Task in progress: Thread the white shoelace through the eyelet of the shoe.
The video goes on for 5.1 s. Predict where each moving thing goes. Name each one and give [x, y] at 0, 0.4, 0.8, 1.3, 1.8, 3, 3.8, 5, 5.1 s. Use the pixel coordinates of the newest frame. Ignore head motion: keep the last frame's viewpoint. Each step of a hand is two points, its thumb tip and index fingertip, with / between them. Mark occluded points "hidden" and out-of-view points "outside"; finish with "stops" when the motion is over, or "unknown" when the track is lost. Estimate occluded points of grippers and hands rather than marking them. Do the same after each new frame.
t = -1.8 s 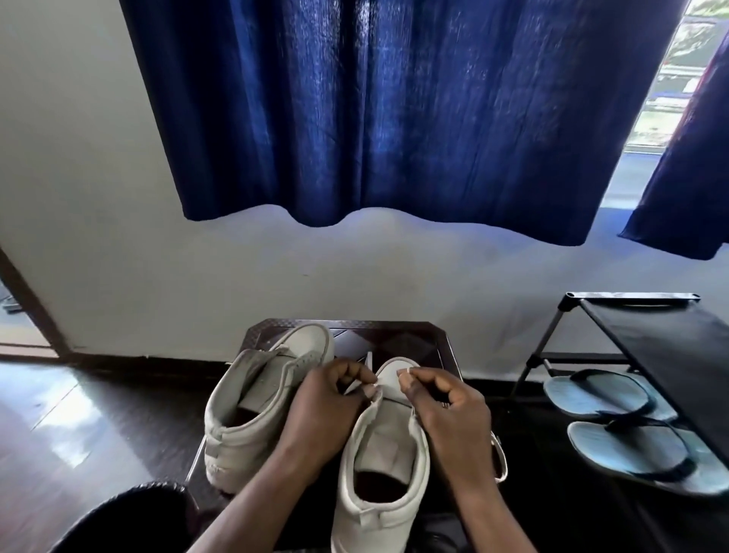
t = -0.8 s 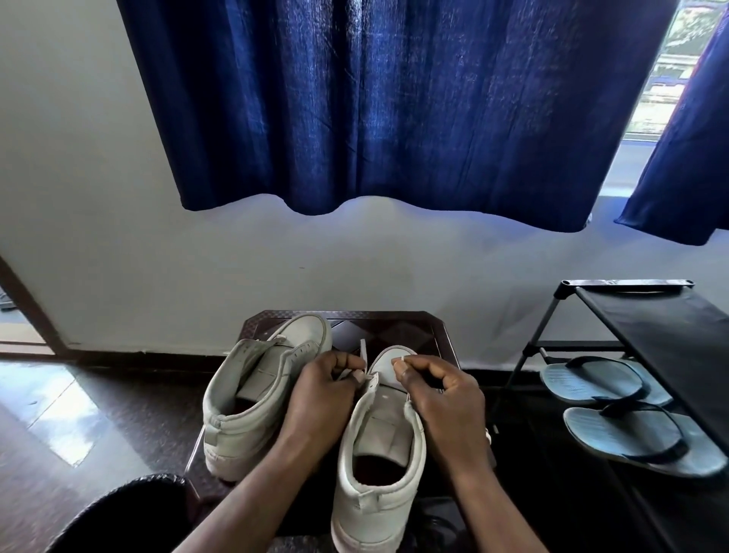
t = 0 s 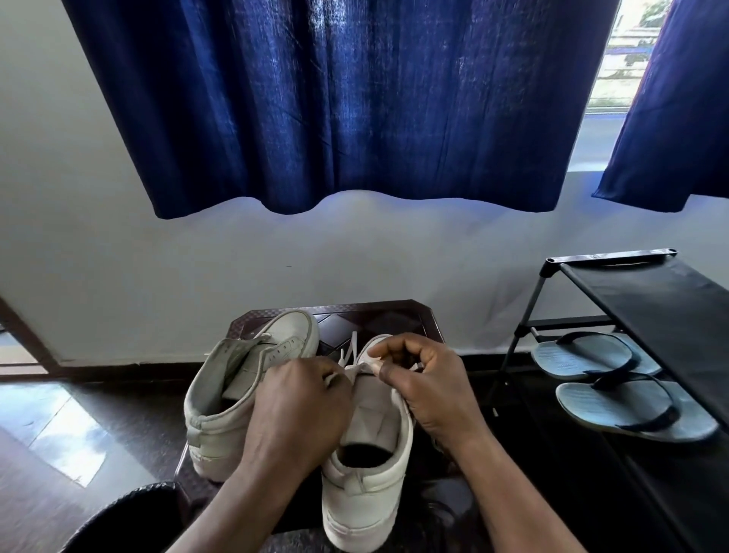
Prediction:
white shoelace: [362, 365] [356, 369] [359, 362] [354, 367] [355, 382] [380, 377] stops
white sneaker: [368, 442] [370, 446] [368, 448] [373, 456] [375, 462] [381, 461] [383, 458] stops
left hand: [342, 372]/[346, 380] [343, 368]/[348, 376] [349, 343]/[340, 387] [344, 371]/[349, 371] [325, 383]/[323, 386] [365, 386]/[366, 389] [356, 379]/[360, 385] [354, 376]/[355, 386] [337, 386]/[338, 392]
right hand: [374, 368]/[371, 359] [368, 377]/[363, 375] [364, 376]/[367, 364] [362, 365]/[365, 368] [401, 376]/[389, 374] [410, 361]/[404, 374] [410, 359]/[396, 377] stops

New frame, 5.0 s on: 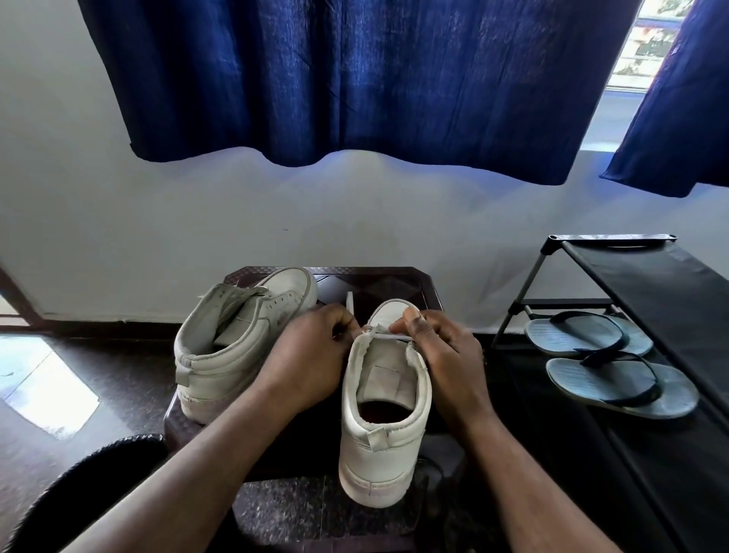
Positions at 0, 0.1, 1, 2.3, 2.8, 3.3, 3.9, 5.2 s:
white shoelace: [383, 335] [380, 335] [384, 334] [394, 336] [404, 337] [407, 321] [400, 333] [404, 327]
left hand: [353, 330]/[354, 340] [335, 340]/[335, 346] [368, 330]/[365, 339] [364, 329]/[365, 335] [359, 328]/[362, 338] stops
right hand: [413, 311]/[395, 331] [413, 312]/[396, 331] [410, 311]/[396, 332] [419, 335]/[416, 334] [436, 344]/[439, 348] [440, 298]/[434, 292] [426, 340]/[428, 331] [438, 322]/[432, 325]

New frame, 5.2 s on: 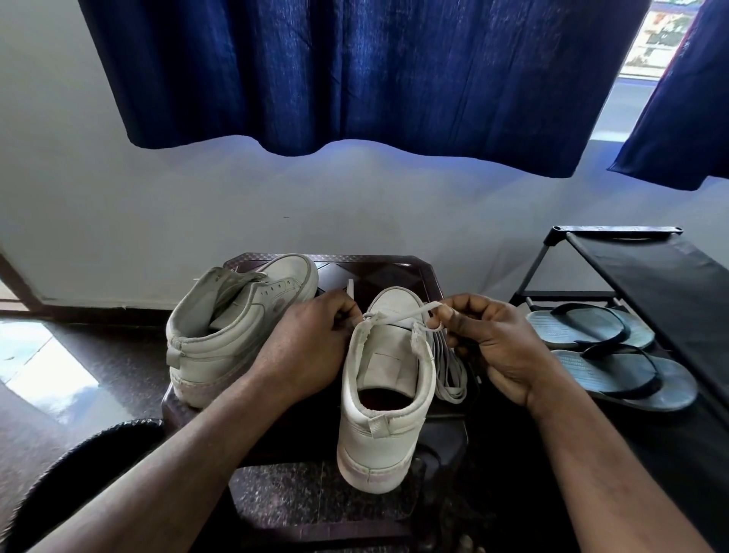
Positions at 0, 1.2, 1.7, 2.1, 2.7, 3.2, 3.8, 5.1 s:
white shoelace: [404, 315] [390, 322] [387, 319] [393, 319] [395, 322] [386, 320] [382, 318] [391, 288]
left hand: [355, 320]/[359, 328] [358, 308]/[356, 319] [333, 324]/[332, 339] [359, 309]/[359, 316] [344, 328]/[332, 347] [367, 311]/[362, 325] [357, 307]/[361, 313] [372, 283]/[368, 275]
right hand: [439, 310]/[433, 313] [415, 312]/[414, 322] [414, 308]/[410, 315] [418, 304]/[412, 308] [431, 296]/[422, 294] [407, 313]/[406, 312] [402, 313]/[401, 314] [413, 280]/[414, 279]

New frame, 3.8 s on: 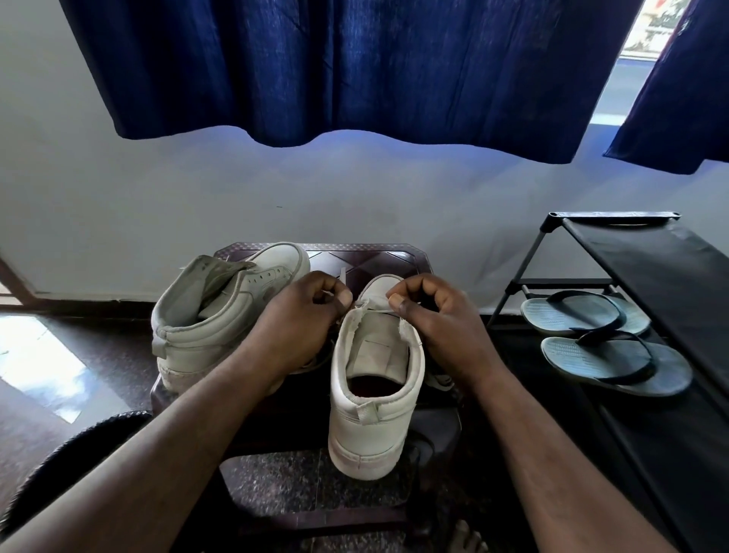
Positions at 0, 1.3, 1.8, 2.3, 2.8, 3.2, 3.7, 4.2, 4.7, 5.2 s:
white shoelace: [374, 306] [382, 274] [409, 270] [382, 279] [425, 257] [427, 276] [417, 266] [424, 249] [422, 272] [382, 290]
left hand: [348, 295]/[352, 301] [363, 270]/[359, 262] [374, 284]/[374, 299] [377, 278]/[381, 292] [367, 272]/[369, 291] [389, 276]/[392, 285] [388, 260]/[390, 287] [362, 257]/[385, 267] [380, 269]/[385, 286] [384, 276]/[388, 288]
right hand: [394, 301]/[393, 301] [405, 266]/[405, 265] [450, 254]/[459, 258] [385, 283]/[388, 277] [509, 226]/[503, 245] [481, 237]/[465, 246] [458, 247]/[446, 262] [490, 234]/[485, 243] [480, 243]/[468, 252] [390, 280]/[387, 293]

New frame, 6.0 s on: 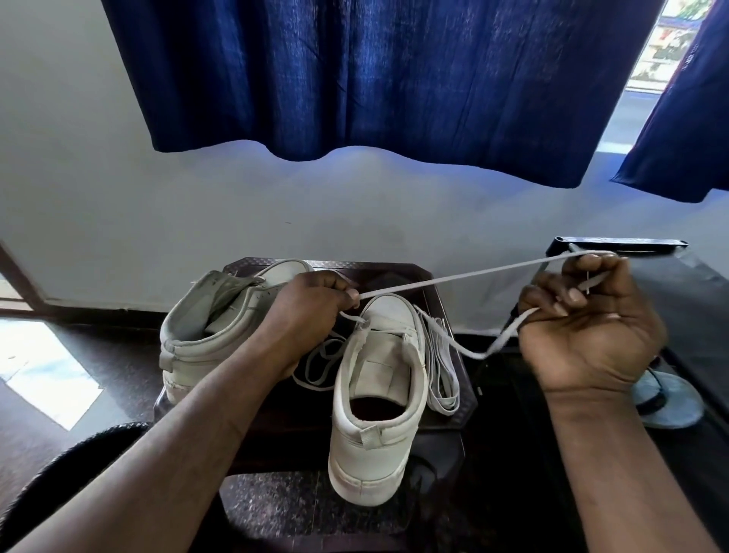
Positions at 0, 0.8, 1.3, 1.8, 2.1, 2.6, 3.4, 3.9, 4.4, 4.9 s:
white shoelace: [444, 279] [400, 311] [390, 290] [400, 297] [404, 301] [383, 285] [388, 309] [395, 311] stops
left hand: [359, 293]/[361, 303] [384, 275]/[398, 271] [349, 246]/[364, 263] [358, 292]/[366, 295] [399, 297]/[409, 296] [349, 265]/[346, 271] [367, 293]/[358, 309] [382, 299]/[379, 311] [381, 298]/[376, 311] [392, 307]/[390, 311]
right hand: [604, 260]/[603, 262] [446, 283]/[431, 289] [440, 283]/[428, 296] [426, 290]/[416, 302] [417, 294]/[411, 311] [416, 297]/[411, 314] [416, 297]/[415, 318] [412, 297]/[409, 316] [408, 301]/[407, 320] [410, 297]/[415, 313]

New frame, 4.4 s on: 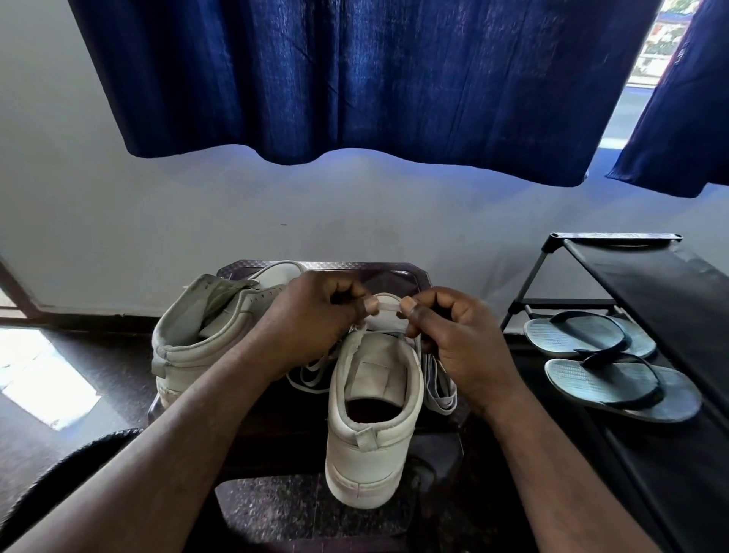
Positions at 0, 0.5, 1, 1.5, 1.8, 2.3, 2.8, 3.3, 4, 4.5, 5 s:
white shoelace: [388, 306] [394, 307] [398, 308] [393, 333] [396, 331] stops
left hand: [376, 299]/[370, 311] [387, 307]/[385, 311] [400, 308]/[394, 316] [387, 327]/[384, 331] [385, 329]/[380, 333] [390, 326]/[383, 331] [401, 328]/[390, 334] stops
right hand: [403, 300]/[402, 319] [405, 297]/[410, 313] [401, 298]/[409, 317] [380, 362]/[404, 343] [417, 331]/[410, 341] [424, 332]/[417, 351] [415, 322]/[424, 360] [420, 320]/[418, 333] [411, 325]/[419, 336] [406, 326]/[410, 332] [405, 324]/[411, 334]

